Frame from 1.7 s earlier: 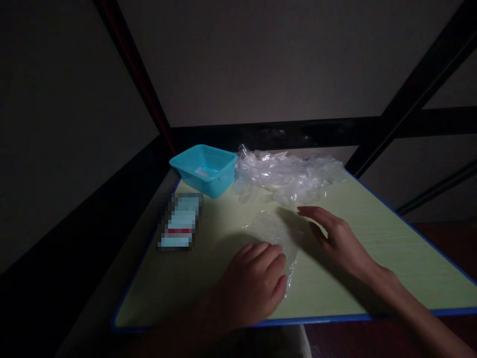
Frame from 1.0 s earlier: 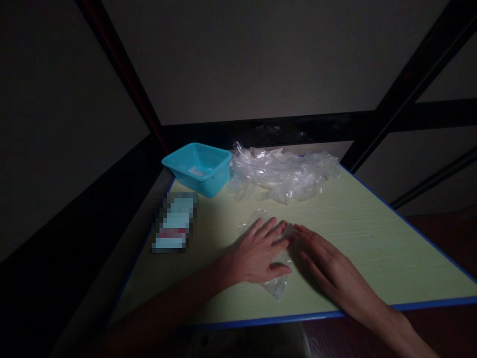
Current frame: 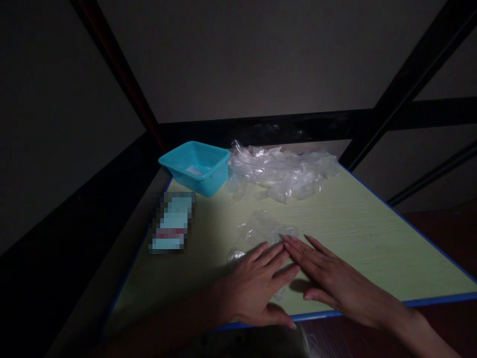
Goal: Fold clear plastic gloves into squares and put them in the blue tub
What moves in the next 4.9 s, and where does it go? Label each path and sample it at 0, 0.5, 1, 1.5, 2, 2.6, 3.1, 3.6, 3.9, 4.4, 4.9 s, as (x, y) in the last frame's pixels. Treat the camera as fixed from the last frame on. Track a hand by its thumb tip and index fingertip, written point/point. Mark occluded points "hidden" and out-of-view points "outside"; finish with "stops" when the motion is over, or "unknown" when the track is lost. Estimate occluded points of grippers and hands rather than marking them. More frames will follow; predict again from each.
clear plastic glove: (265, 249) (264, 249) (269, 253) (268, 253) (266, 252) (268, 252) (273, 251) (277, 252) (278, 255) (283, 244) (279, 231)
left hand: (301, 333)/(300, 268) (298, 338)/(302, 267) (267, 282)/(275, 238) (261, 270)/(265, 226) (245, 240)/(256, 230) (252, 255)/(259, 248) (235, 259)/(252, 237) (253, 267)/(265, 252) (246, 259)/(259, 257) (254, 244)/(259, 249) (257, 229)/(256, 231)
right hand: (300, 295)/(287, 246) (301, 273)/(290, 235) (299, 300)/(281, 274) (286, 295)/(270, 288) (293, 276)/(272, 263) (298, 274)/(276, 261) (301, 270)/(280, 256) (305, 269)/(286, 256) (307, 272)/(289, 262) (311, 257)/(297, 259) (304, 237)/(307, 247)

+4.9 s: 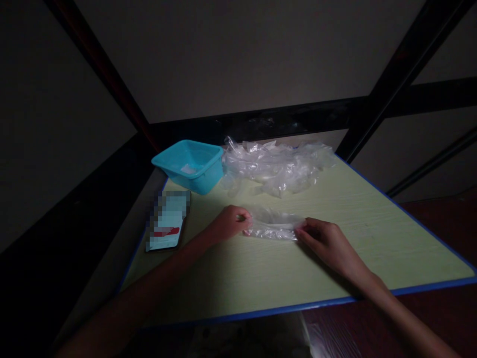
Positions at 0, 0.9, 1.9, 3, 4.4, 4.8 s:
left hand: (250, 224)/(249, 227) (243, 220)/(243, 207) (283, 251)/(272, 215) (279, 251)/(271, 216) (286, 247)/(267, 214) (272, 242)/(257, 212)
right hand: (296, 230)/(299, 240) (297, 227)/(295, 208) (278, 238)/(273, 214) (278, 245)/(280, 213) stops

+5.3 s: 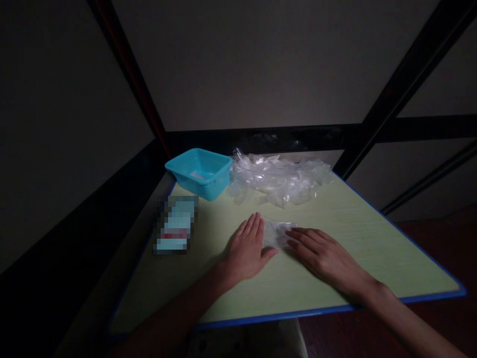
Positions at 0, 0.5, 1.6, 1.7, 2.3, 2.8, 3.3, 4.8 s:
clear plastic glove: (275, 234) (276, 231) (248, 223) (250, 223) (254, 226) (251, 224) (251, 223) (256, 227)
right hand: (296, 250)/(286, 244) (303, 239)/(294, 241) (248, 214)/(248, 221) (251, 212)/(251, 220) (255, 213)/(254, 218) (255, 216)/(254, 216) (254, 221)/(256, 217) (264, 219)/(259, 220)

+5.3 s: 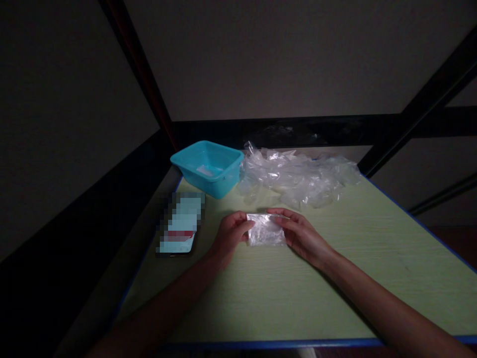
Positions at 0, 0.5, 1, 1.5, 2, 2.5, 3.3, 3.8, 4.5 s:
clear plastic glove: (266, 230) (266, 229) (265, 227) (268, 229) (267, 228) (266, 228) (274, 223) stops
left hand: (257, 222)/(252, 224) (257, 223)/(254, 223) (256, 221)/(251, 223) (258, 222)/(254, 224) (257, 222)/(252, 225) (257, 222)/(252, 223) (267, 231)/(265, 227) (268, 235)/(267, 233) (265, 230)/(266, 227)
right hand: (273, 217)/(269, 213) (272, 217)/(273, 221) (277, 220)/(275, 212) (276, 217)/(272, 216) (280, 212)/(275, 217) (269, 228)/(270, 222) (273, 220)/(277, 218) (276, 218)/(279, 216) (277, 214)/(276, 219)

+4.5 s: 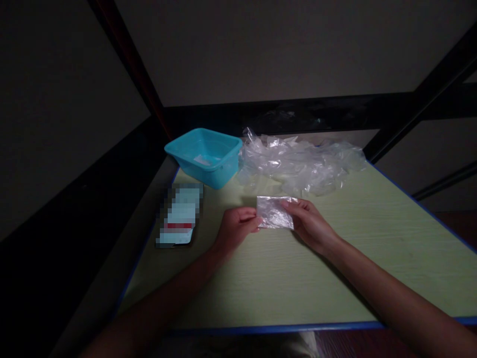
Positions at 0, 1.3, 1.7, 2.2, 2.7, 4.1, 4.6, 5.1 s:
clear plastic glove: (276, 213) (277, 203) (277, 203) (277, 203) (276, 205) (260, 169) (238, 191) (237, 199)
blue plastic tub: (204, 157) (204, 157) (204, 157) (204, 157) (203, 155) (239, 187) stops
left hand: (266, 220)/(266, 217) (264, 216)/(263, 216) (265, 216)/(265, 217) (214, 188)/(201, 167) (214, 182)/(208, 167) (211, 215)/(217, 224) (217, 222)/(220, 229) (222, 219)/(223, 226)
right hand: (278, 203)/(277, 208) (275, 209)/(275, 208) (275, 207)/(275, 206) (276, 209)/(276, 208) (276, 210)/(274, 210) (265, 169)/(271, 175) (243, 189)/(236, 188) (240, 211)/(233, 208)

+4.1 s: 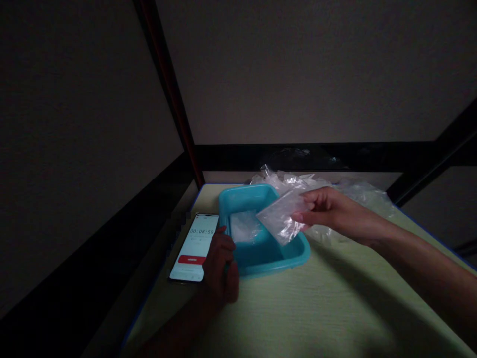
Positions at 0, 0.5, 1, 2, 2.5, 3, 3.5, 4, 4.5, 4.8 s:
clear plastic glove: (283, 217) (257, 230) (254, 237) (251, 236) (250, 235) (249, 234) stops
left hand: (231, 257)/(236, 268) (237, 266)/(238, 274) (241, 263)/(242, 271) stops
right hand: (288, 219)/(294, 223) (262, 229)/(255, 228) (257, 252)/(250, 248) (259, 244)/(255, 247) (261, 239)/(256, 235) (261, 239)/(254, 239) (264, 241)/(257, 247) (259, 253)/(249, 257) (258, 247)/(248, 252) (257, 222)/(246, 227)

